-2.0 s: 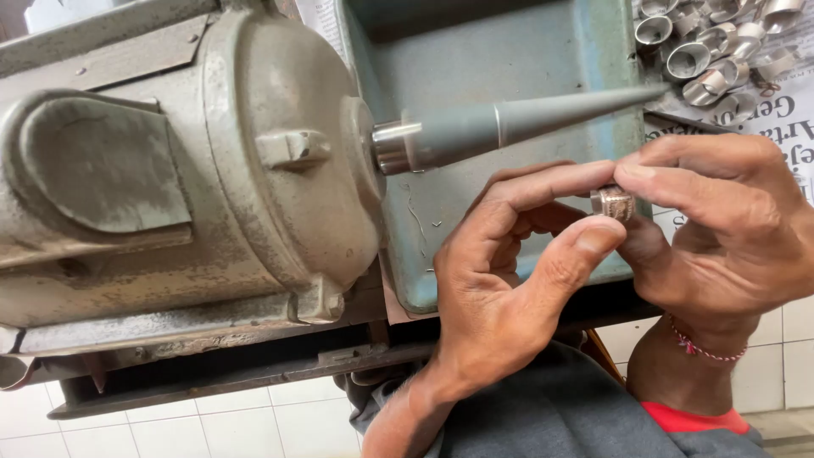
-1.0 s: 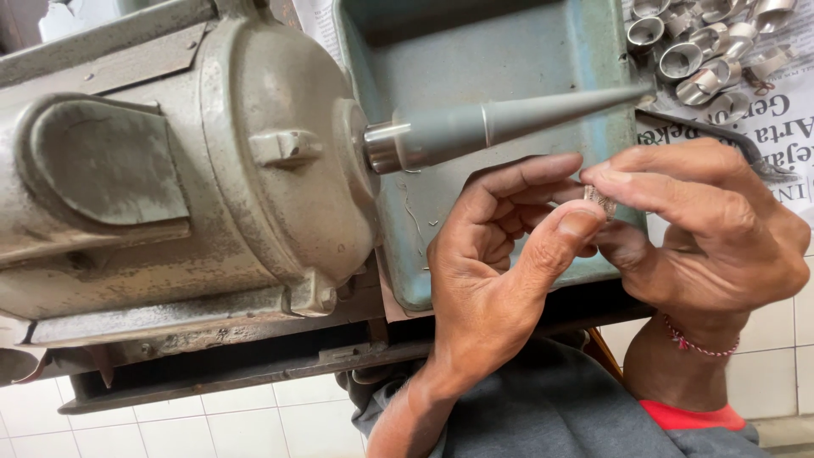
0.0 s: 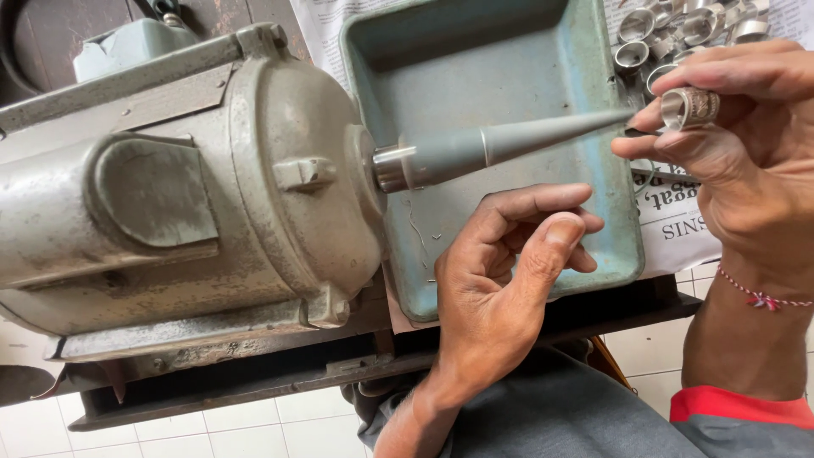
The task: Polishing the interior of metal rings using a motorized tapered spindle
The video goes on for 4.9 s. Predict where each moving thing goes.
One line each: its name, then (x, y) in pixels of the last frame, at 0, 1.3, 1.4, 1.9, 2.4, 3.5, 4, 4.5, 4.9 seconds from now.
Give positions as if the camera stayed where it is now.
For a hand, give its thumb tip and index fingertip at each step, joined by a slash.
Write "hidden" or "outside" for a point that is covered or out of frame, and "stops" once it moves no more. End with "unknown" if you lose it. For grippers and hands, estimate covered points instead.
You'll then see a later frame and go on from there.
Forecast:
wide patterned silver ring: (689, 108) (572, 133) (574, 133) (581, 132) (588, 128) (592, 123) (594, 131) (595, 130) (592, 123)
left hand: (567, 220)/(578, 195) (573, 223)/(589, 205) (573, 223)/(589, 205) (572, 225)/(590, 207) (574, 227)/(590, 209) (580, 230)/(596, 208) stops
right hand: (651, 132)/(707, 78) (571, 135)/(583, 108) (573, 141)/(582, 102) (572, 153)/(580, 105) (570, 147)/(574, 108) (587, 146)/(604, 98) (577, 143)/(602, 112) (580, 151)/(595, 106) (580, 142)/(605, 93)

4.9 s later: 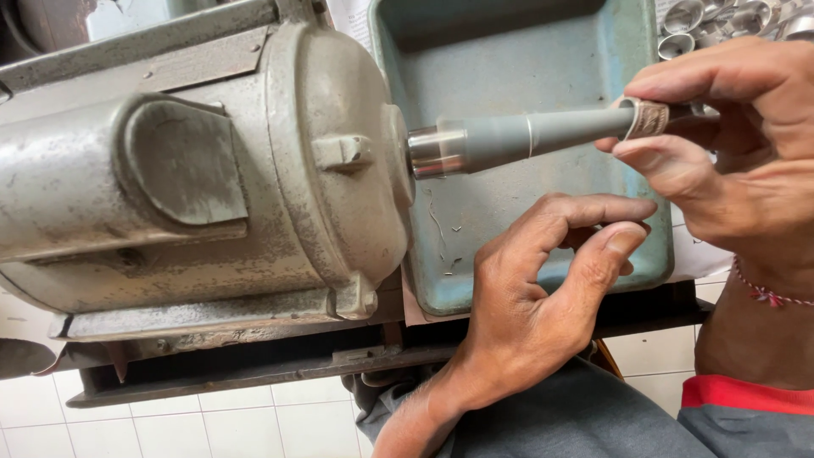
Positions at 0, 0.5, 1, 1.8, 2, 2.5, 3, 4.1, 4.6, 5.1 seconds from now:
wide patterned silver ring: (646, 118) (640, 119) (643, 117) (647, 120) (625, 125) (620, 114) hidden (677, 200) (670, 205) (657, 215)
left hand: (622, 227)/(643, 213) (624, 232)/(644, 217) (629, 233)/(646, 218) (635, 236)/(648, 223) (641, 238)/(653, 229) (647, 237)/(658, 212) (640, 236)/(647, 217) (650, 235)/(647, 194) (644, 227)/(648, 195) (649, 238)/(641, 192)
right hand: (623, 138)/(653, 87) (618, 131)/(623, 100) (621, 126)/(608, 117) (620, 136)/(654, 86) (625, 143)/(657, 120) (804, 136)/(758, 146) (612, 141)/(599, 85) (656, 210)/(689, 177) (665, 204)/(701, 181) (647, 211)/(683, 194)

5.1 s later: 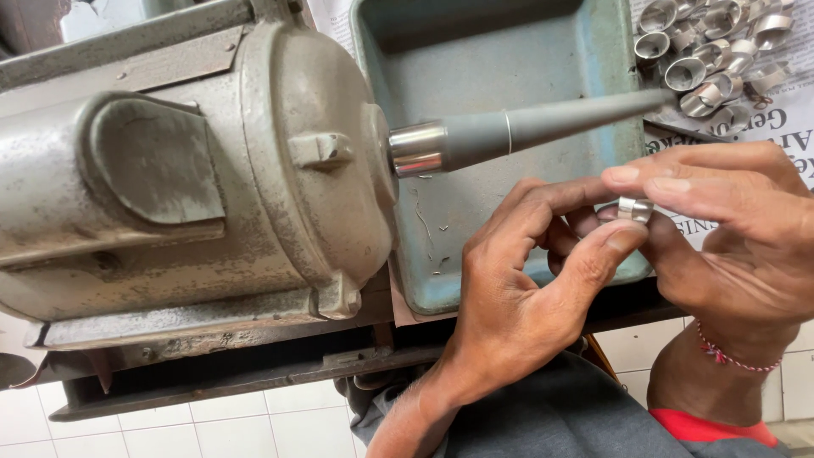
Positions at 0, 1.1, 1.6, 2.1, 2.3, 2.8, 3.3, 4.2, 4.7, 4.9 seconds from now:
wide patterned silver ring: (633, 210) (676, 120) (664, 109) (621, 122) (611, 126) (604, 129) (602, 126) stops
left hand: (626, 233)/(617, 188) (610, 183)/(615, 141) (607, 171)/(622, 134) (571, 166)/(593, 136) (561, 170)/(581, 145) (559, 176)/(580, 142) (561, 173)/(577, 137) (559, 177)/(577, 143) (563, 177)/(577, 139) (566, 179)/(576, 140)
right hand: (625, 206)/(658, 189) (649, 146)/(696, 95) (641, 134)/(697, 72) (604, 142)/(627, 94) (595, 147)/(619, 97) (582, 156)/(610, 99) (585, 147)/(607, 103) (585, 155)/(598, 105) (591, 142)/(607, 99) (593, 144)/(605, 104)

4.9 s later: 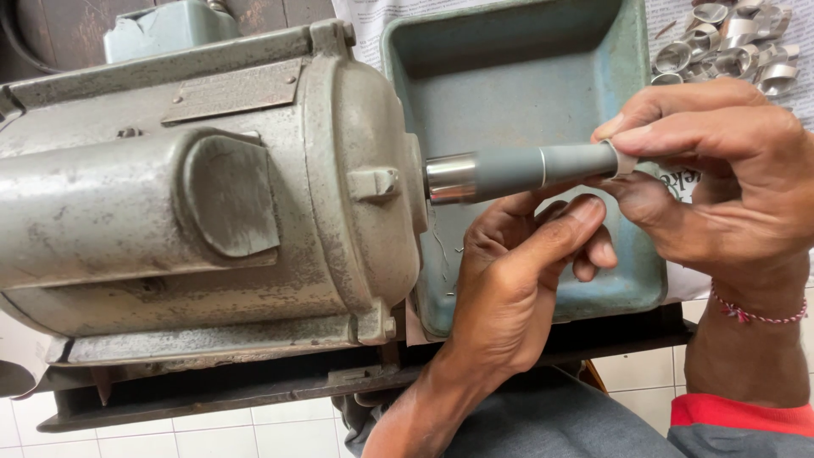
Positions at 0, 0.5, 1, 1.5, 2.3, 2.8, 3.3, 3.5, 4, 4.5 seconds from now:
wide patterned silver ring: (619, 159) (638, 157) (738, 146) (717, 154) (682, 135) (707, 138) (659, 155) stops
left hand: (593, 212)/(602, 174) (606, 205)/(621, 178) (625, 210)/(637, 174) (625, 207)/(638, 174) (627, 206)/(640, 171) (628, 206)/(643, 172) (631, 212)/(646, 167) (633, 213)/(650, 165) (646, 217)/(657, 167) (638, 216)/(651, 166)
right hand: (614, 177)/(627, 140) (625, 172)/(637, 131) (714, 146)/(769, 112) (694, 164)/(744, 118) (671, 155)/(705, 109) (693, 152)/(745, 113) (647, 175)/(681, 131) (647, 173)/(679, 128) (653, 178)/(682, 138) (653, 172)/(698, 131)

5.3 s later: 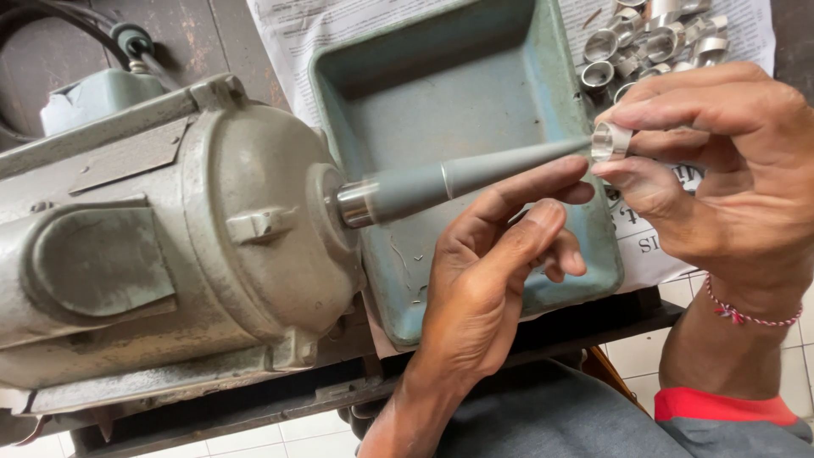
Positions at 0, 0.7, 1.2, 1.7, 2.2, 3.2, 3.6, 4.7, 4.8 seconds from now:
wide patterned silver ring: (610, 141) (624, 148) (612, 155) (579, 151) (540, 162) (535, 159) (533, 156) (542, 153) (546, 153)
left hand: (555, 214)/(578, 169) (554, 210)/(575, 182) (553, 208)/(577, 177) (545, 211)/(565, 172) (518, 219)/(532, 182) (503, 225)/(521, 184) (494, 222)/(517, 177) (496, 219)/(513, 168) (496, 219)/(512, 169)
right hand: (603, 159)/(635, 113) (607, 168)/(662, 121) (601, 176)/(665, 129) (569, 175)/(597, 126) (532, 182)/(550, 128) (530, 180)/(537, 133) (530, 179)/(534, 134) (528, 172)/(554, 133) (528, 175)/(557, 134)

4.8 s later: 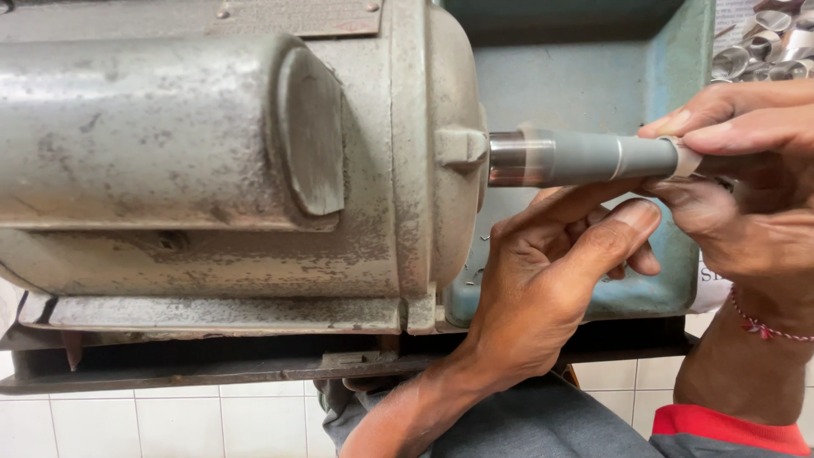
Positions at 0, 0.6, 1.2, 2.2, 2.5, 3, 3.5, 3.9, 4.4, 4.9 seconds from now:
wide patterned silver ring: (683, 158) (688, 160) (691, 157) (691, 155) (781, 165) (765, 223) (720, 236) (711, 245) (711, 240) (720, 242)
left hand: (643, 215)/(663, 165) (639, 222)/(662, 175) (641, 222)/(666, 175) (656, 214)/(680, 175) (694, 230)/(712, 185) (723, 250)/(745, 225) (701, 243)/(707, 219) (692, 240)/(692, 224) (690, 245)/(702, 220) (719, 263)/(725, 226)
right hand: (648, 178)/(709, 141) (666, 169)/(706, 140) (672, 167)/(708, 128) (674, 161)/(724, 146) (763, 177)/outside (730, 235)/(800, 208) (724, 255)/(740, 217) (707, 254)/(734, 231) (713, 253)/(751, 245) (721, 256)/(726, 247)

